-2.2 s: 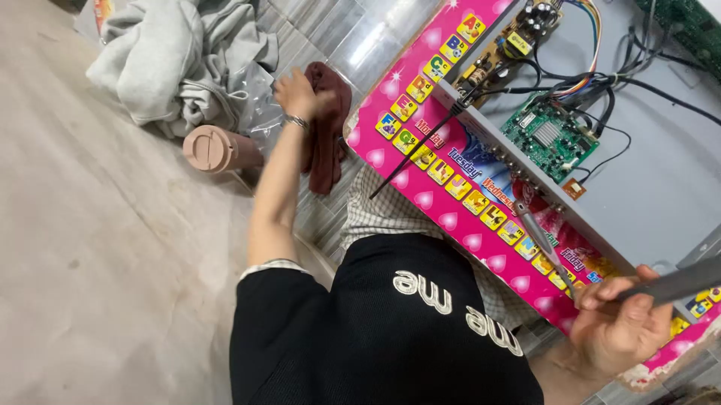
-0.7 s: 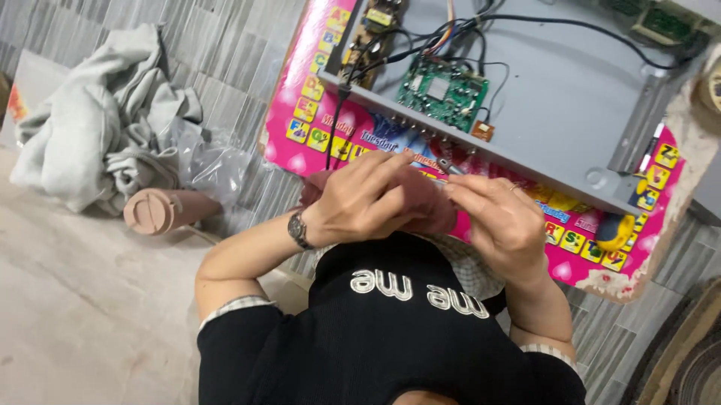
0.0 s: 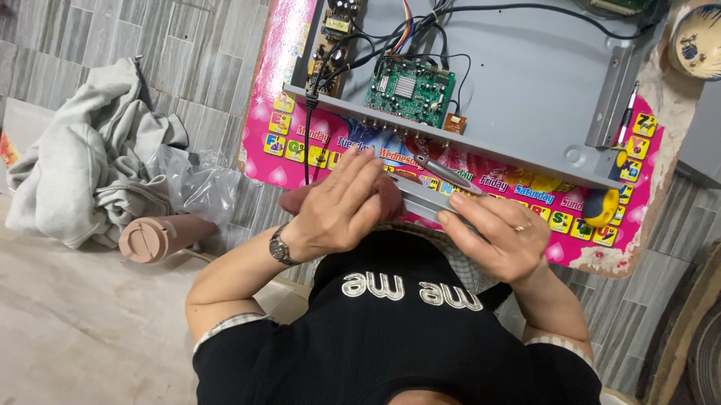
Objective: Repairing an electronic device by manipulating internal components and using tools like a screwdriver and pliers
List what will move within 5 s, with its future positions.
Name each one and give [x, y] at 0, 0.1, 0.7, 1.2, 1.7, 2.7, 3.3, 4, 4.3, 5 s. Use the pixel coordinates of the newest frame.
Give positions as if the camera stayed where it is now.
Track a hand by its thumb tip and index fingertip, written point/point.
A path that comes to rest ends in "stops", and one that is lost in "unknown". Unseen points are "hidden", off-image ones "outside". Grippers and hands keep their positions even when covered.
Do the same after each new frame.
maroon cloth: [381, 200] [378, 201] [370, 186] [378, 191] [240, 193] [237, 120] stops
pink toothbrush: [460, 181] [460, 181] [460, 181] [460, 181] [460, 181] [472, 184] [619, 246] [627, 188] [616, 194] [602, 225]
grey metal bracket: [434, 206] [433, 207] [400, 187] [404, 190] [537, 187] [433, 190] [437, 160] [455, 201] [459, 208] [455, 202]
left hand: [383, 200]/[379, 189] [381, 200]/[377, 193] [395, 211]/[390, 143] [408, 206]/[390, 151] [151, 190]/[178, 142] [425, 196]/[436, 212] [420, 176]/[446, 153] [417, 181]/[457, 206] [426, 190]/[458, 216] [428, 189]/[459, 211]
right hand: [455, 225]/[440, 223] [455, 229]/[440, 226] [412, 203]/[409, 192] [426, 218]/[445, 156] [581, 169]/[559, 159] [464, 217]/[462, 188] [587, 251]/[625, 225] [615, 184]/[639, 185] [647, 199]/[637, 189] [635, 227]/[620, 224]

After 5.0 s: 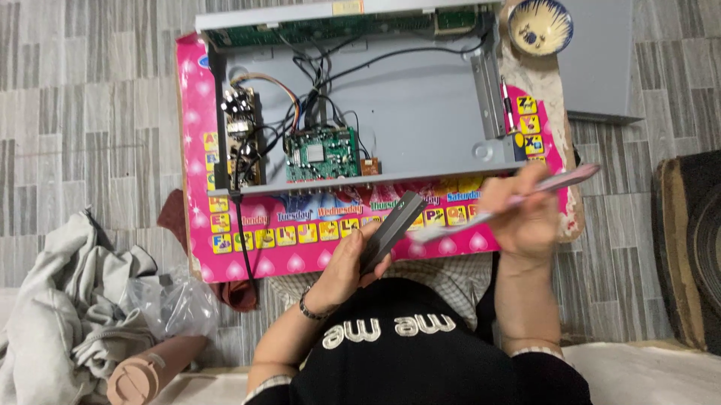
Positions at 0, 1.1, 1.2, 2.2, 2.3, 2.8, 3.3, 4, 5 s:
pink toothbrush: [507, 205] [416, 280] [421, 259] [413, 279] [431, 284] [424, 222] [452, 231] [447, 256] [421, 283]
grey metal bracket: [390, 231] [332, 177] [336, 184] [316, 176] [317, 175] [361, 200] [358, 202] [355, 193] [315, 192]
left hand: [357, 231]/[401, 235] [321, 196]/[343, 190] [324, 204]/[341, 184] [306, 188]/[322, 160] [306, 187]/[322, 161] [344, 212]/[366, 194] [365, 214]/[364, 184] [337, 196]/[354, 179] [295, 197]/[317, 176]
right hand: [535, 196]/[523, 198] [425, 301]/[406, 281] [429, 280]/[416, 266] [428, 305]/[406, 288] [453, 313]/[423, 294] [436, 256]/[416, 234] [494, 262]/[458, 248] [473, 260]/[444, 269] [431, 321]/[411, 297]

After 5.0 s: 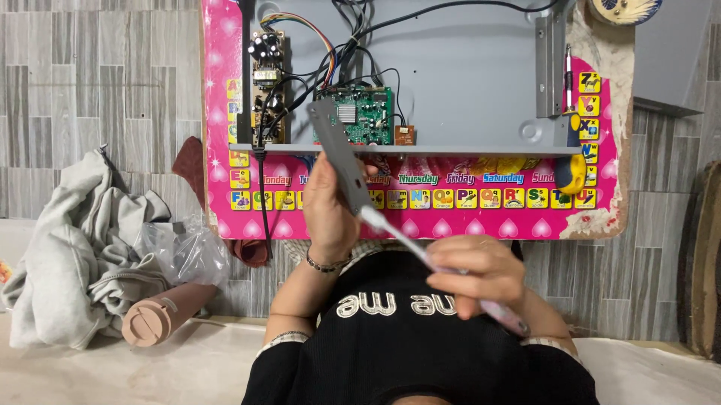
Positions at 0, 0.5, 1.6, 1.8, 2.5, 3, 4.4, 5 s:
pink toothbrush: [443, 268] [541, 237] [563, 155] [584, 79] [575, 50] [545, 82] [450, 216] [462, 279]
grey metal bracket: [340, 158] [370, 187] [387, 194] [381, 185] [444, 60] hidden [431, 80] [431, 80]
grey metal bracket: [546, 70] [546, 70] [546, 70] [546, 70] [554, 61] [515, 59] [431, 185] [390, 150]
left hand: [319, 160]/[344, 141] [378, 184]/[397, 182] [369, 211]/[371, 198] [363, 193]/[367, 184] [423, 57]/[421, 64] [458, 44]/[476, 21] [398, 152]/[457, 161] [348, 116]/[401, 121]
right hand: [449, 307]/[430, 280] [507, 247]/[525, 233] [528, 151]/[531, 138] [564, 91]/[583, 79] [559, 69]/[572, 63] [511, 96]/[519, 73] [441, 232]/[441, 221] [457, 302]/[463, 295]

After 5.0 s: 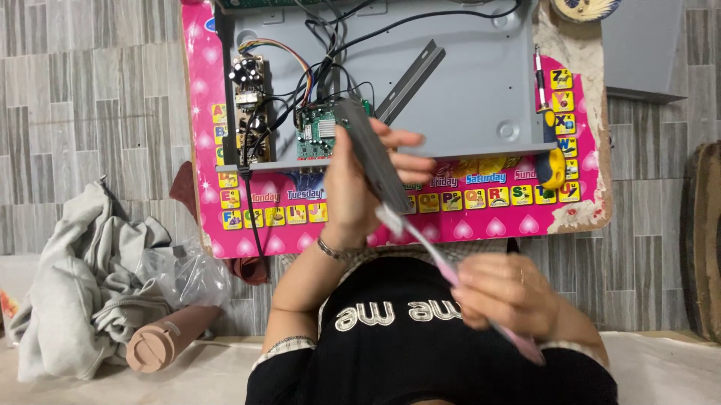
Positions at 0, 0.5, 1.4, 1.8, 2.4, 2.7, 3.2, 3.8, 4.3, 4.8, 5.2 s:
pink toothbrush: [456, 279] [467, 280] [468, 252] [440, 278] [460, 284] [445, 266] [436, 247] [404, 247] [461, 251] [421, 228] [389, 242]
grey metal bracket: [374, 158] [373, 160] [382, 182] [334, 180] [333, 197] [325, 202] [324, 214] [339, 207] [319, 187] [327, 199] [303, 182]
left hand: [333, 127]/[384, 129] [334, 131]/[382, 140] [359, 145]/[406, 140] [303, 148]/[340, 128] [309, 162]/[346, 142] [300, 166]/[339, 147] [299, 177]/[336, 162] [301, 168]/[342, 134] [307, 173]/[333, 135] [309, 186]/[342, 143] [273, 170]/[307, 124]
right hand: [453, 302]/[457, 294] [472, 307]/[461, 298] [476, 291]/[468, 285] [444, 298]/[437, 298] [523, 316]/[490, 300] [500, 306]/[467, 282] [472, 190]/[453, 235] [382, 242]/[368, 208] [448, 261]/[448, 244] [454, 267]/[438, 247] [410, 293]/[393, 265]

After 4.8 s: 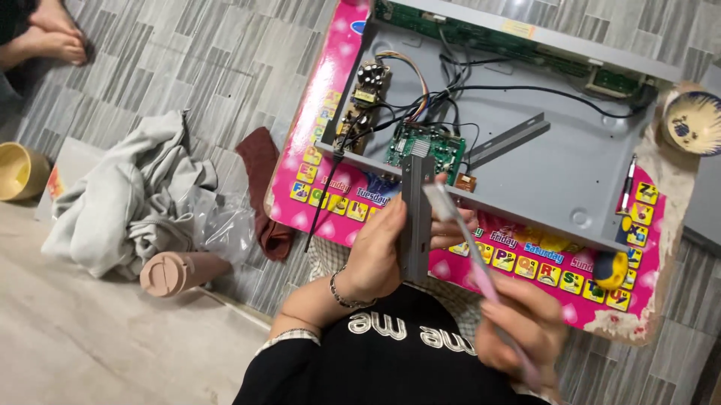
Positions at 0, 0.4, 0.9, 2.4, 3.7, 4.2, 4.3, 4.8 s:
pink toothbrush: [482, 279] [441, 279] [485, 274] [464, 302] [503, 343] [606, 229] [578, 190] [618, 188]
grey metal bracket: [507, 142] [507, 142] [507, 142] [507, 142] [507, 142] [507, 142] [507, 142] [550, 146]
grey metal bracket: [416, 218] [399, 194] [443, 231] [436, 185] [418, 203] [465, 242] [465, 240] [466, 233]
left hand: [403, 201]/[442, 175] [378, 174]/[418, 148] [429, 207]/[469, 203] [412, 166]/[452, 162] [404, 173]/[429, 154] [475, 254]/[503, 240] [477, 253]/[504, 238] [475, 253]/[495, 229]
right hand: [504, 328]/[491, 303] [445, 335]/[436, 302] [484, 321]/[475, 291] [461, 329]/[451, 313] [533, 396]/[498, 361] [544, 206]/[538, 197] [525, 167]/[519, 152] [558, 156]/[571, 166]

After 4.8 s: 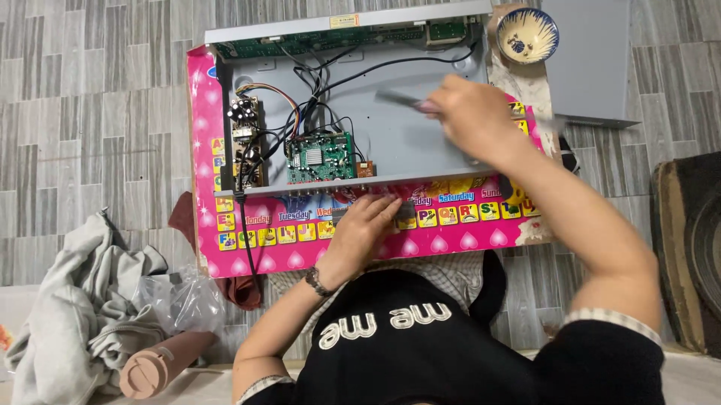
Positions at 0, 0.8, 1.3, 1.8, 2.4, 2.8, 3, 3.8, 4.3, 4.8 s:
pink toothbrush: [484, 115] [491, 217] [440, 210] [464, 194] [441, 105] [463, 95] [462, 95] [442, 123] [461, 112] [427, 127]
grey metal bracket: [415, 102] [399, 195] [381, 168] [372, 161] [395, 144] [407, 134] [408, 136] [414, 149] [411, 110] [381, 119]
left hand: [397, 225]/[402, 198] [381, 162]/[406, 150] [359, 135]/[383, 120] [354, 139]/[371, 123] [404, 144]/[390, 100] [385, 140]/[391, 118] [401, 154]/[400, 139] [391, 133]/[414, 124] [343, 103]/[358, 89] [362, 142]/[377, 122]
right hand: [425, 109]/[441, 112] [526, 293]/[495, 247] [443, 266]/[433, 231] [470, 229]/[459, 217] [408, 115]/[409, 121] [423, 96]/[426, 110] [421, 92]/[427, 110] [432, 154]/[435, 150] [426, 125]/[428, 120] [396, 131]/[395, 130]

